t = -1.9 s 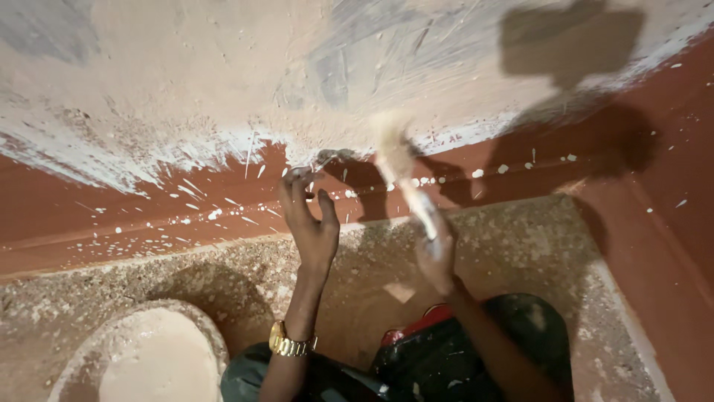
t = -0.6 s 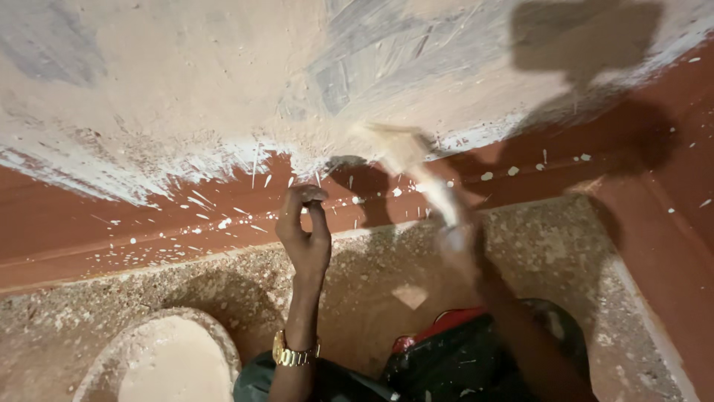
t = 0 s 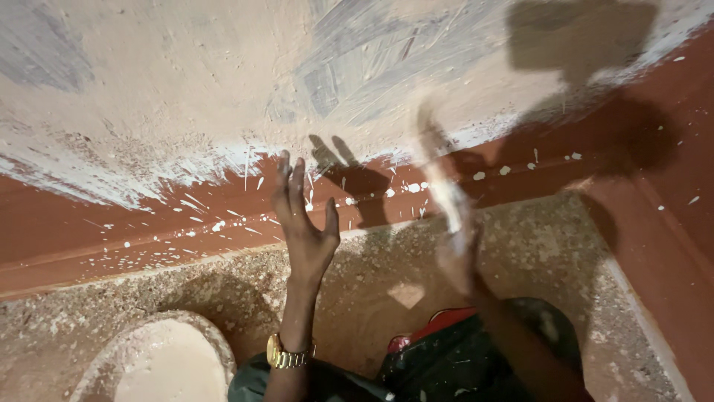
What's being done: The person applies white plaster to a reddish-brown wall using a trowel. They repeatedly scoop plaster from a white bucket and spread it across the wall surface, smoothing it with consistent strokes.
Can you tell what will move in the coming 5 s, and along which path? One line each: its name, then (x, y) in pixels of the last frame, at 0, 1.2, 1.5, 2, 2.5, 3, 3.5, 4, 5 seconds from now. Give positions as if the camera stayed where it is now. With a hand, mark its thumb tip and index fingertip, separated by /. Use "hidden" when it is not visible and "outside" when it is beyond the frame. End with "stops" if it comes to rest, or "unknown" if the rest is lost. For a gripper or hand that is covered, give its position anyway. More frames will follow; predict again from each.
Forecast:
wide plaster-coated paintbrush: (437, 170) (397, 166) (438, 143) (559, 110) (425, 153) (531, 114) (386, 166) (563, 55) (464, 115)
left hand: (328, 200)/(299, 161) (308, 213)/(289, 165) (317, 202)/(296, 167) (313, 200)/(292, 169) (312, 197)/(290, 171) (314, 198)/(301, 175) (307, 197)/(290, 173) (314, 195)/(296, 168) (324, 196)/(305, 165)
right hand: (443, 208)/(455, 184) (430, 228)/(434, 197) (466, 201)/(481, 172) (531, 176)/(564, 152) (433, 208)/(447, 180) (510, 173)/(536, 150) (436, 189)/(442, 163) (519, 134)/(540, 106) (468, 167)/(469, 142)

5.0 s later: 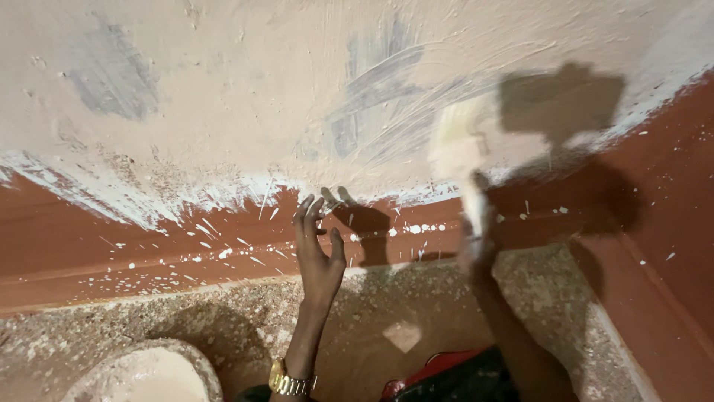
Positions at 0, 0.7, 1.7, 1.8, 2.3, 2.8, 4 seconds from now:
wide plaster-coated paintbrush: (464, 166) (554, 152) (515, 158) (454, 177) (521, 160) (393, 209) (377, 216)
left hand: (333, 230)/(318, 200) (326, 228)/(313, 201) (325, 229)/(297, 193) (324, 229)/(298, 193) (316, 236)/(293, 194) (317, 232)/(294, 194) (316, 229)/(296, 195)
right hand: (466, 213)/(468, 190) (518, 200)/(543, 179) (504, 215)/(520, 194) (470, 224)/(477, 203) (509, 222)/(523, 201) (448, 232)/(442, 211) (425, 249)/(412, 225)

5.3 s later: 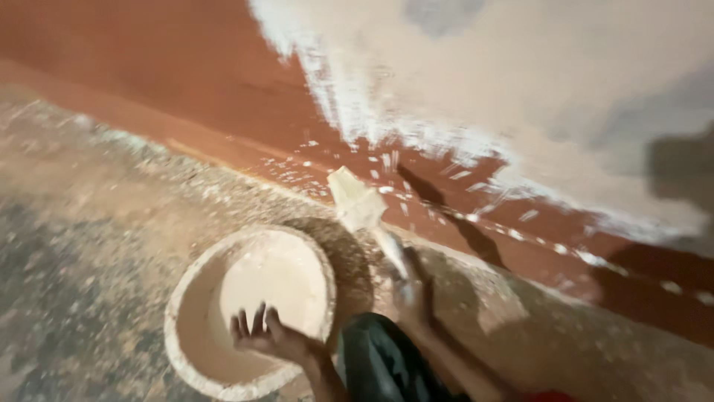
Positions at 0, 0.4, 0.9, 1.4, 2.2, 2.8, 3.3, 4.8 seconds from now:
wide plaster-coated paintbrush: (367, 216) (252, 256) (273, 310) (275, 298) (266, 298) (251, 306) (258, 309) (688, 226)
left hand: (272, 305)/(238, 308) (259, 317)/(215, 330) (253, 325)/(213, 336) (247, 330)/(211, 337) (245, 338)/(206, 340) (232, 356)/(192, 355) (229, 359)/(187, 360) (517, 318)/(521, 291)
right hand: (392, 265)/(395, 247) (269, 271)/(270, 257) (282, 318)/(280, 309) (287, 312)/(289, 295) (280, 311)/(280, 296) (274, 315)/(273, 299) (281, 322)/(280, 303) (681, 307)/(661, 300)

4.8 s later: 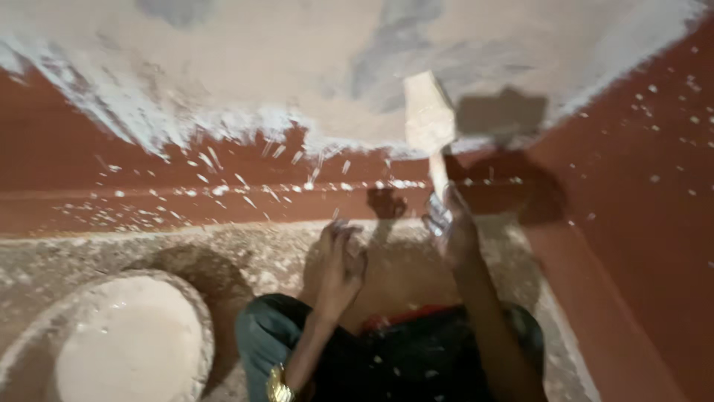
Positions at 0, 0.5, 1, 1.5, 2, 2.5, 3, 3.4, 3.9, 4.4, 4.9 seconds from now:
wide plaster-coated paintbrush: (432, 136) (518, 114) (458, 112) (457, 143) (535, 109) (454, 148) (536, 84) (429, 117) (479, 118) (447, 121) (512, 118)
left hand: (359, 246)/(354, 225) (399, 207)/(395, 176) (364, 148)/(368, 132) (344, 161)/(346, 145) (352, 167)/(352, 149) (350, 165)/(354, 152) (359, 169)/(361, 156) stops
right hand: (447, 190)/(438, 192) (511, 163)/(512, 142) (451, 154)/(469, 132) (463, 174)/(478, 151) (526, 151)/(548, 132) (468, 190)/(481, 171) (530, 146)/(546, 128) (441, 159)/(449, 143) (493, 165)/(505, 146) (462, 163)/(468, 148) (513, 161)/(522, 148)

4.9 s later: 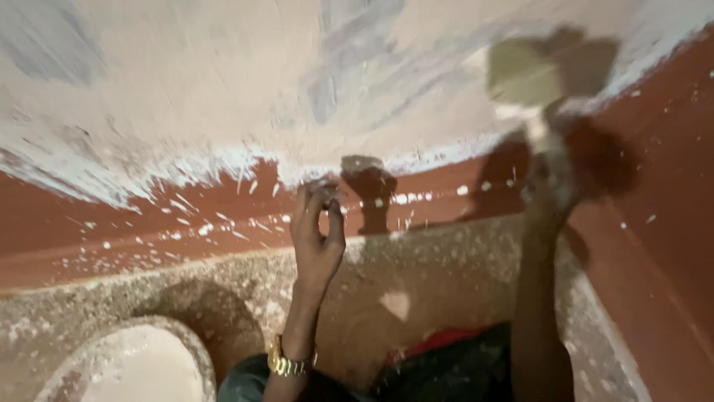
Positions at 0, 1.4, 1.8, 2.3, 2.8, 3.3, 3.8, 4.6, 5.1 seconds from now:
wide plaster-coated paintbrush: (532, 106) (568, 95) (385, 153) (506, 49) (408, 102) (40, 254) outside outside outside
left hand: (333, 204)/(339, 191) (336, 206)/(341, 191) (310, 208)/(317, 198) (310, 213)/(316, 202) (318, 204)/(320, 188) (157, 335)/(143, 331) outside outside outside
right hand: (537, 160)/(548, 143) (547, 162)/(562, 143) (425, 190)/(431, 171) (501, 125)/(521, 101) (430, 153)/(440, 130) (124, 290)/(110, 272) outside (146, 401)/(123, 393) outside/(137, 399)

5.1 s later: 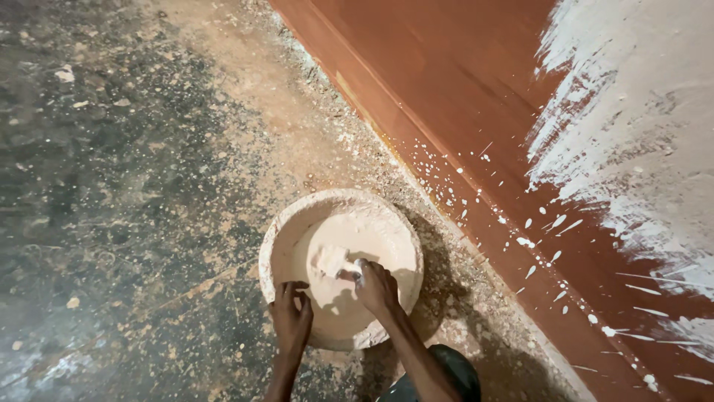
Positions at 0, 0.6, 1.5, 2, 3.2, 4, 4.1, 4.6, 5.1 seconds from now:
wide plaster-coated paintbrush: (340, 265) (435, 239) outside outside outside outside outside outside outside
left hand: (305, 292)/(306, 281) (332, 281)/(327, 266) outside outside outside outside outside outside outside
right hand: (354, 270)/(358, 257) (460, 282)/(449, 283) outside outside outside outside outside outside outside

